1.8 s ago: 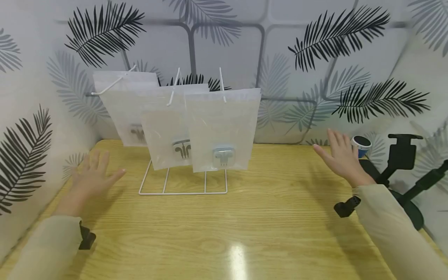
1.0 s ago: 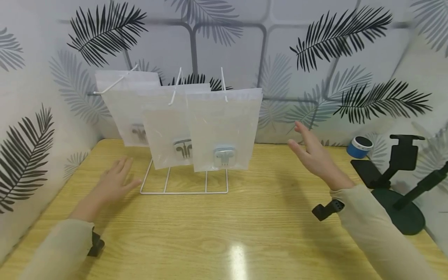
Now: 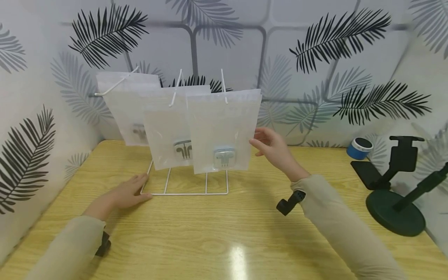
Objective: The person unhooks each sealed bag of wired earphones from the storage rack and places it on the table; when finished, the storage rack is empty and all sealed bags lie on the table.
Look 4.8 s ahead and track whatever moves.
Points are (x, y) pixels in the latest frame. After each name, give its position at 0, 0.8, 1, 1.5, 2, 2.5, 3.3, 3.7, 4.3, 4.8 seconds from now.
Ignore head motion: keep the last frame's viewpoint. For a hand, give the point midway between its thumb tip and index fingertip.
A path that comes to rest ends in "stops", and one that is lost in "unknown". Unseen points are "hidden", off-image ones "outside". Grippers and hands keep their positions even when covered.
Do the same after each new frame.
clear sealed bag of blue earphones: (223, 131) (224, 132) (226, 133) (229, 137) (232, 141) (257, 155) (304, 159) (300, 160) (280, 160) (265, 170)
right hand: (249, 137) (249, 136) (250, 137) (254, 140) (259, 142) (285, 147) (324, 155) (317, 154) (298, 152) (282, 160)

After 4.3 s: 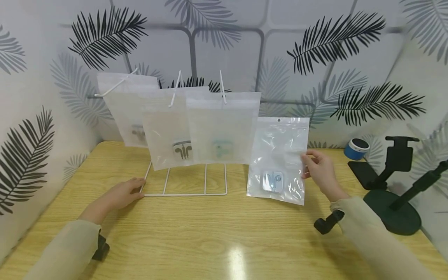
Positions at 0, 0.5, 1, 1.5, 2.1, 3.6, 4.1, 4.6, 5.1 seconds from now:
clear sealed bag of blue earphones: (279, 160) (264, 171) (256, 173) (256, 174) (257, 179) stops
right hand: (296, 152) (280, 161) (272, 163) (270, 164) (275, 161) (258, 111) (251, 105) stops

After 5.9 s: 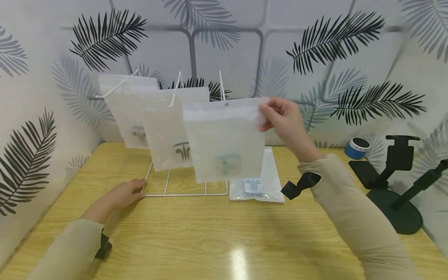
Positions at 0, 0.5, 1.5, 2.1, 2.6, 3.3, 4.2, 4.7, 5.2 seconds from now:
frosted sealed bag of blue earphones: (227, 141) (239, 147) (302, 166) (336, 169) (331, 161) (323, 164) (316, 170) (314, 171) (312, 173)
right hand: (258, 111) (272, 117) (332, 136) (359, 137) (354, 131) (343, 132) (330, 138) (323, 144) (316, 149)

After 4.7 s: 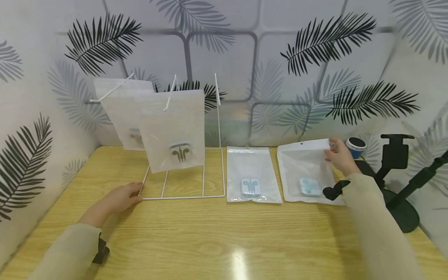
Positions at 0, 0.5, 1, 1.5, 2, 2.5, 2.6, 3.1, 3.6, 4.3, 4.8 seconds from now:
right hand: (319, 144) (313, 150) (312, 151) (310, 154) (313, 147) (303, 134) (299, 131) (276, 126) (247, 126) (213, 122) (204, 114)

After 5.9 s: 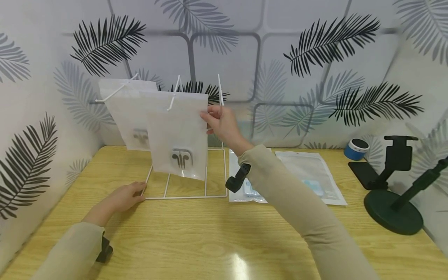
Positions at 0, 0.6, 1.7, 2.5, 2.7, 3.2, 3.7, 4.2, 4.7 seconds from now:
clear sealed bag of black earphones: (176, 137) (174, 147) (172, 154) (179, 161) (185, 162) (207, 167) (230, 171) (257, 173) (290, 177)
right hand: (203, 116) (203, 122) (204, 126) (212, 135) (218, 136) (239, 140) (260, 145) (288, 148) (318, 150)

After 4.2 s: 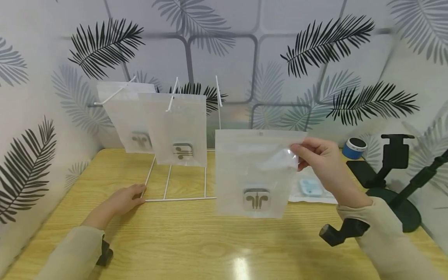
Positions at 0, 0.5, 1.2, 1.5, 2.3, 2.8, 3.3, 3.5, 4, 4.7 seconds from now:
clear sealed bag of black earphones: (255, 173) (288, 177) (330, 189) (339, 197) (357, 234) (353, 238) (349, 242) (347, 243) stops
right hand: (285, 148) (316, 150) (353, 164) (364, 170) (366, 199) (362, 202) (355, 209) (353, 211) (350, 216) (350, 218)

